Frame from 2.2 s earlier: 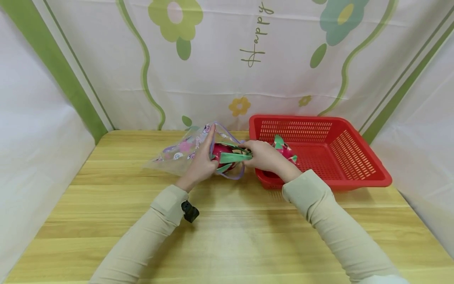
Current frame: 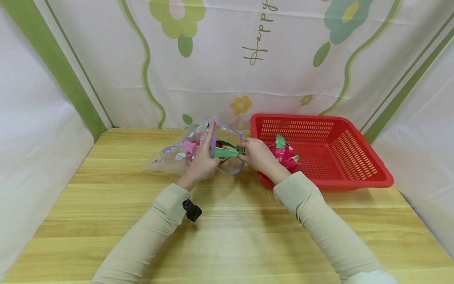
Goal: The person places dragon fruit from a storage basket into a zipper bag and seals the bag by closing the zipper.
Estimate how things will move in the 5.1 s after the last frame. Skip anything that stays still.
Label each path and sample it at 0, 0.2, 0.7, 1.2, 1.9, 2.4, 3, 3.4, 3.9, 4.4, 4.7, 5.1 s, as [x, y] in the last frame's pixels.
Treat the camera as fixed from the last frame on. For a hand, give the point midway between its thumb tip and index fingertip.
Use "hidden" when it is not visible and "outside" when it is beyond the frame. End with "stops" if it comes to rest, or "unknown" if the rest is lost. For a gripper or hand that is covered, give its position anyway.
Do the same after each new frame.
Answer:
right hand: [236, 153] [236, 153] [253, 138] [273, 145] [275, 150] [278, 151] [289, 153] stops

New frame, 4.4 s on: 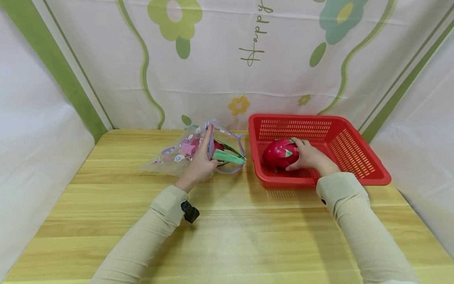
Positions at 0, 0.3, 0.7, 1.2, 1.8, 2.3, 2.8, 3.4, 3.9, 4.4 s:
dragon fruit: [281, 154] [281, 154] [281, 152] [281, 151] [281, 151] [281, 151] [281, 151] [283, 150] [287, 147] [293, 131]
right hand: [290, 153] [290, 153] [290, 153] [290, 151] [287, 150] [288, 151] [288, 152] [289, 148] [291, 145] [298, 133]

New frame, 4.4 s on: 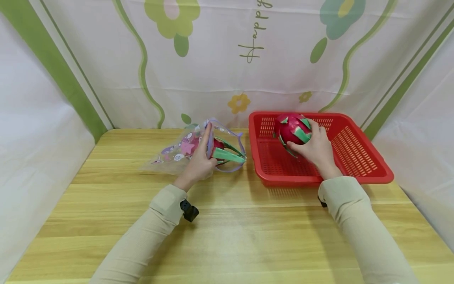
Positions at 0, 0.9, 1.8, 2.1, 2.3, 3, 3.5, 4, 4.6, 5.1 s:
clear zipper bag with purple seal: [191, 151] [190, 151] [190, 150] [188, 149] [188, 149] [186, 147] [187, 147] [185, 144] [187, 142] [190, 143]
dragon fruit: [294, 129] [259, 131] [235, 145] [232, 146] [229, 147] [226, 145] [224, 144] [221, 143] stops
left hand: [212, 141] [211, 141] [212, 141] [213, 140] [214, 139] [214, 137] [216, 138] [210, 130] [211, 126] [212, 129]
right hand: [299, 131] [266, 132] [241, 144] [237, 146] [234, 148] [233, 146] stops

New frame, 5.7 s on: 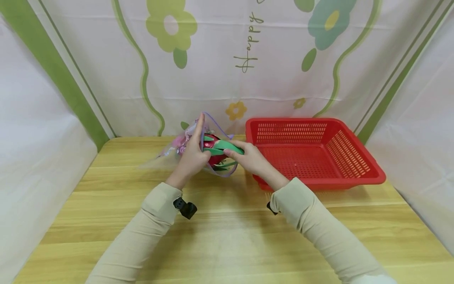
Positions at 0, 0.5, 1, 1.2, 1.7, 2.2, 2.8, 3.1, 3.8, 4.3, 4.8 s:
dragon fruit: [213, 150] [206, 150] [201, 152] [199, 152] [189, 156] [187, 159] [187, 159] stops
left hand: [204, 132] [201, 130] [197, 132] [196, 132] [195, 133] [196, 134] [195, 133] [195, 134] [197, 135] stops
right hand: [224, 146] [219, 143] [215, 139] [215, 139] [210, 145] [213, 144] [232, 137] [236, 142] [234, 149] [234, 149] [230, 145]

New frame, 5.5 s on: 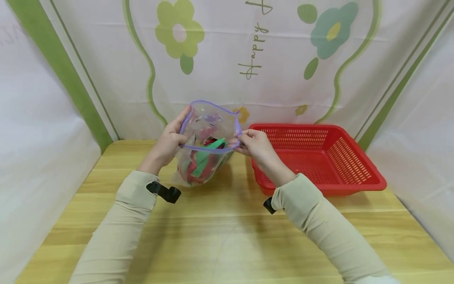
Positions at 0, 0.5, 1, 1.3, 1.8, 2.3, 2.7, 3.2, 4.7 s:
clear zipper bag with purple seal: [206, 147] [212, 150] [217, 152] [218, 152] [215, 152] [216, 154] [215, 155] [209, 156] [218, 158]
dragon fruit: [215, 150] [232, 156] [236, 152] [236, 154] [234, 158] [232, 159] [232, 154] [230, 168] [234, 172]
dragon fruit: [198, 165] [203, 168] [211, 164] [207, 164] [205, 169] [204, 168] [205, 166] [195, 168] [203, 171]
left hand: [186, 123] [194, 121] [195, 133] [195, 134] [191, 130] [197, 134] [189, 144] [171, 124] [190, 116]
right hand: [236, 137] [240, 132] [240, 120] [237, 121] [234, 128] [238, 142] [243, 136] [237, 125] [240, 125]

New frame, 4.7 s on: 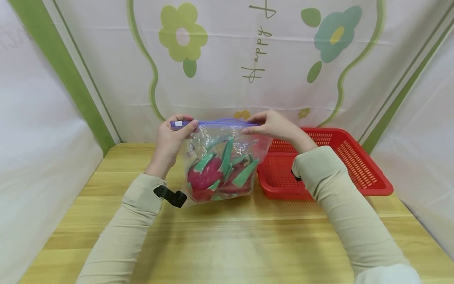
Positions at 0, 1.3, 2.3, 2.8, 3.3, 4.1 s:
left hand: [193, 120] [186, 121] [188, 124] [183, 123] [187, 118] [194, 122]
right hand: [244, 128] [216, 123] [189, 125] [200, 124] [204, 123] [210, 124]

